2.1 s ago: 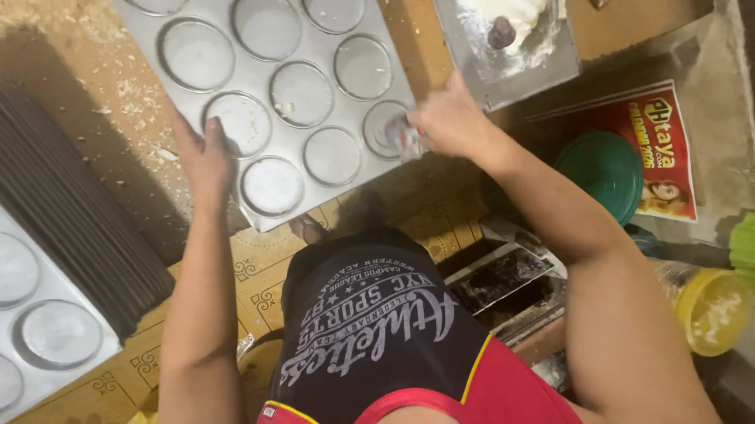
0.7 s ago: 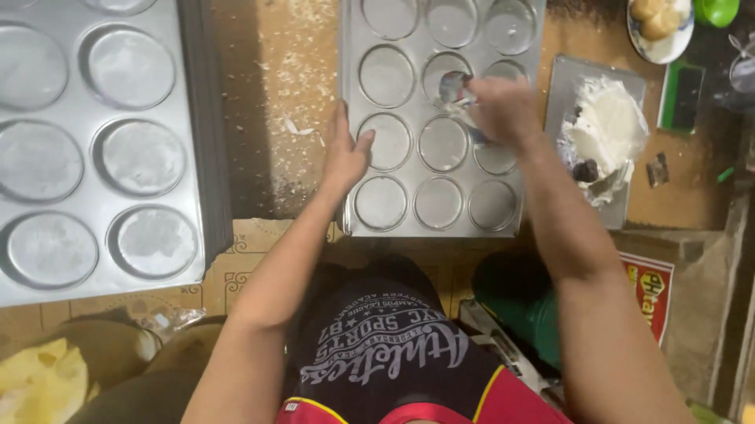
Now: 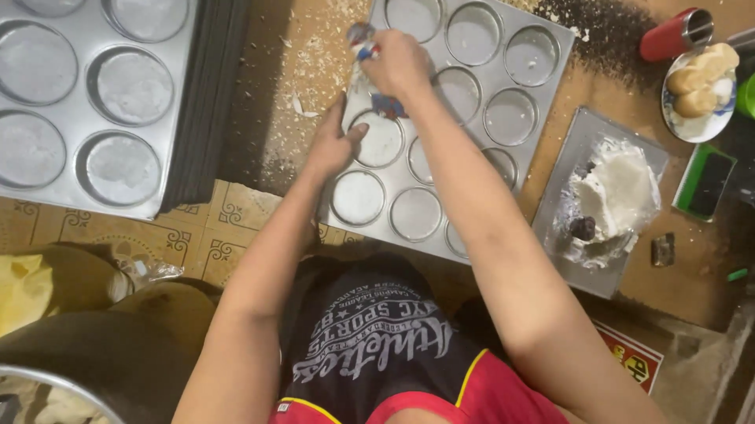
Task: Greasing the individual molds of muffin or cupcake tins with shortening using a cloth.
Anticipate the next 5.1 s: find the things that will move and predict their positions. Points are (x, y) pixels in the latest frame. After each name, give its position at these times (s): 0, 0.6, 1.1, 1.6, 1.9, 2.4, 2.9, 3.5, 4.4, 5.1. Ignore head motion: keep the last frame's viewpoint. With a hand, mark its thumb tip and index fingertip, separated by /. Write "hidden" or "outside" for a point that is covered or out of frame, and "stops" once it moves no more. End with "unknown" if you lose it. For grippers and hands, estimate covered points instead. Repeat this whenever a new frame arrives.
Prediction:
silver twelve-cup muffin tin: (444, 127) (442, 126) (441, 121) (446, 123) (445, 120) (444, 114) (448, 118) (445, 122) (439, 107) (448, 116)
small scraper with multicolored cloth wrap: (368, 54) (363, 147) (378, 126) (398, 94) (363, 79) (439, 94) (416, 35) (369, 27) outside outside
left hand: (366, 123)/(344, 91) (351, 105)/(341, 88) (351, 105)/(340, 88) (365, 106)/(341, 78) (373, 111)/(355, 66) (370, 106)/(349, 64) (376, 111)/(359, 69) (375, 114)/(357, 74) (364, 103)/(343, 66) (380, 103)/(356, 70)
right hand: (366, 73)/(374, 64) (376, 156)/(375, 158) (388, 135)/(388, 132) (410, 98)/(407, 89) (377, 86)/(372, 83) (450, 109)/(445, 103) (431, 60)/(430, 45) (387, 34)/(379, 16) outside (513, 20)/(507, 12)

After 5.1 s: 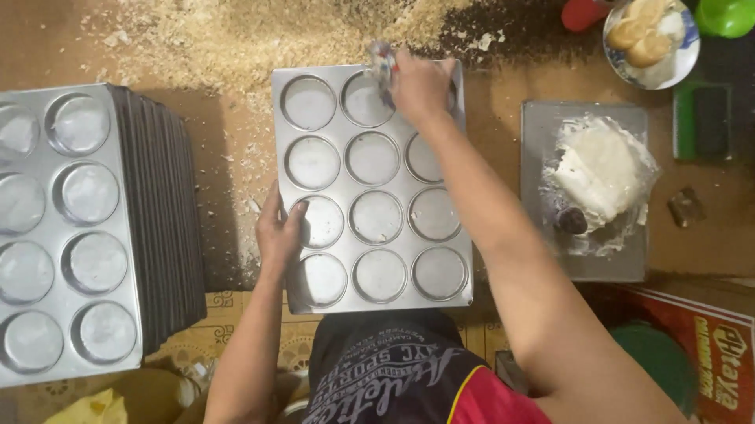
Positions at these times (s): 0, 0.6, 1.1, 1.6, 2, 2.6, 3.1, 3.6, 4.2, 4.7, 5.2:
silver twelve-cup muffin tin: (374, 188) (370, 187) (368, 194) (369, 193) (373, 198) (366, 191) (363, 192) (367, 187) (244, 194) (164, 200) (300, 178)
small scraper with multicolored cloth wrap: (383, 65) (372, 55) (377, 122) (431, 92) (411, 106) (361, 91) (347, 117) (401, 121) (435, 200) (498, 199) (480, 227)
left hand: (303, 205)/(277, 181) (304, 206)/(276, 182) (300, 209)/(274, 184) (297, 208)/(271, 184) (303, 209)/(276, 185) (294, 210)/(270, 184) (292, 209)/(266, 185) (301, 209)/(276, 185) (151, 223)/(113, 187) (112, 199)/(107, 170) (219, 233)/(189, 247)
right hand: (406, 80)/(398, 75) (397, 66)/(392, 56) (390, 137)/(387, 126) (440, 98)/(428, 89) (418, 107)/(417, 107) (378, 100)/(370, 99) (360, 123)/(361, 130) (405, 143)/(400, 137) (436, 205)/(433, 183) (493, 210)/(503, 209) (562, 223)/(582, 211)

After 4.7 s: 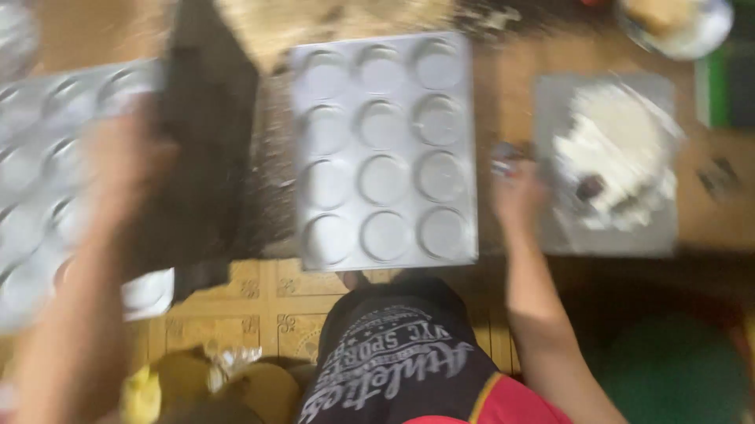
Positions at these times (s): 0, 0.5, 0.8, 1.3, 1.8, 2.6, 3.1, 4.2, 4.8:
silver twelve-cup muffin tin: (195, 153) (314, 135) (382, 154) (386, 151) (378, 153) (385, 153) (374, 158) (365, 152) (380, 152)
small scraper with multicolored cloth wrap: (507, 160) (493, 198) stops
dark brown greasing cloth wad: (589, 188) (599, 187) (639, 186) (446, 235) (442, 178) (443, 47) (581, 162) (317, 62) (348, 121)
left hand: (151, 147)/(148, 123) (240, 178)/(213, 187) (320, 172)/(318, 152) (333, 215)/(304, 185) (319, 224)/(292, 195) (322, 221)/(311, 205) (322, 225)/(289, 211) (310, 224)/(285, 192) (320, 223)/(295, 196)
right hand: (503, 173)/(513, 171) (578, 189)/(599, 176) (631, 183)/(642, 180) (439, 246)/(438, 234) (438, 183)/(434, 169) (437, 52)/(440, 45) (579, 167)/(582, 152) (309, 70)/(307, 59) (338, 130)/(337, 120)

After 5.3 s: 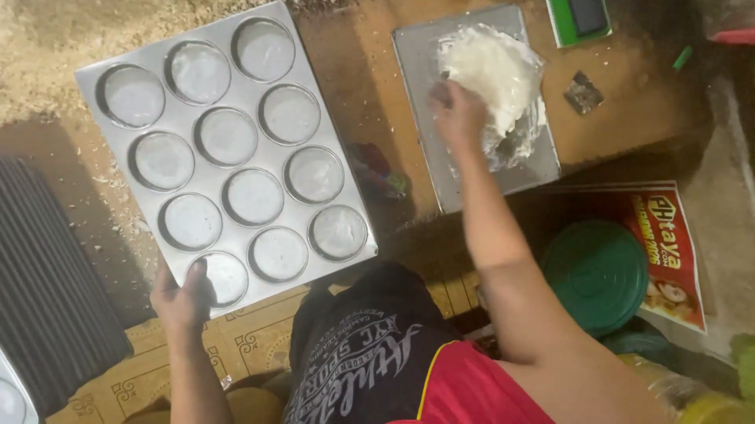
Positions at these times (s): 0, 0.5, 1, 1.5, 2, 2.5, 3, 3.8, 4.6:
silver twelve-cup muffin tin: (239, 166) (241, 164) (234, 163) (251, 156) (230, 178) outside outside outside outside
silver twelve-cup muffin tin: hidden hidden hidden hidden hidden (220, 186) (220, 186) (235, 167) (248, 162)
small scraper with multicolored cloth wrap: (379, 173) (379, 173) hidden hidden hidden hidden hidden (371, 172) (176, 258)
dark brown greasing cloth wad: (441, 94) (337, 135) (203, 199) (214, 274) (272, 262) (266, 239) (282, 224) (456, 137) (456, 137)
left hand: (197, 256)/(161, 240) (168, 272)/(152, 251) (159, 273)/(154, 248) (173, 264)/(174, 243) (168, 292)/(148, 271) outside outside (193, 259)/(157, 244) (208, 265)/(194, 249)
right hand: (429, 103)/(439, 85) (331, 153)/(334, 128) (183, 218)/(174, 211) (222, 292)/(201, 283) (267, 291)/(251, 275) (253, 268)/(244, 246) (266, 243)/(263, 227) (362, 159)/(375, 156) (201, 262)/(190, 250)

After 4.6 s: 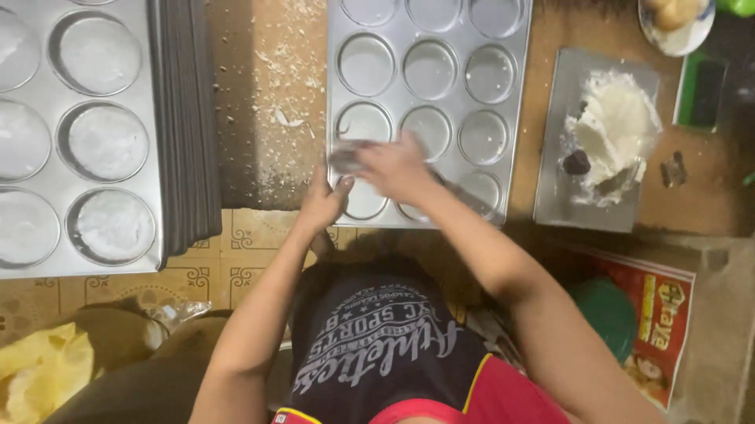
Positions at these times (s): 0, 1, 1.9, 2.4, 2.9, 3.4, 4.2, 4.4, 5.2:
small scraper with multicolored cloth wrap: (348, 158) (314, 92) (458, 48) (517, 93) (469, 85) (501, 77) (371, 84) (364, 88) (381, 66)
left hand: (351, 178)/(333, 158) (356, 166)/(330, 136) (356, 107)/(332, 73) (366, 107)/(340, 74) (356, 111)/(333, 76) (352, 106)/(328, 71) (355, 107)/(324, 86) (357, 108)/(325, 87) (352, 113)/(323, 85)
right hand: (354, 172)/(355, 156) (306, 108)/(311, 104) (452, 58)/(458, 56) (519, 108)/(520, 101) (476, 99)/(478, 88) (512, 90)/(512, 80) (383, 97)/(382, 88) (372, 92)/(375, 87) (391, 76)/(394, 69)

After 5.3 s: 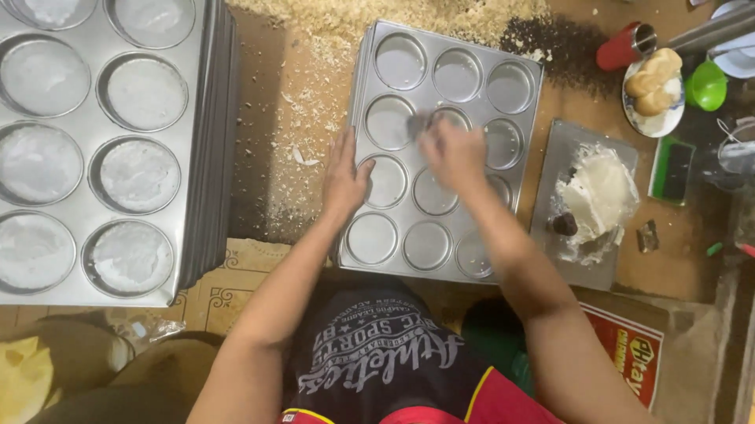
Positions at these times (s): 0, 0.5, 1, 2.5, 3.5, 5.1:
small scraper with multicolored cloth wrap: (421, 126) (379, 77) (419, 80) (496, 103) (415, 18) (513, 212)
right hand: (423, 137)/(432, 136) (392, 108)/(395, 90) (404, 93)/(413, 94) (495, 109)/(502, 110) (421, 15)/(419, 12) (553, 217)/(561, 208)

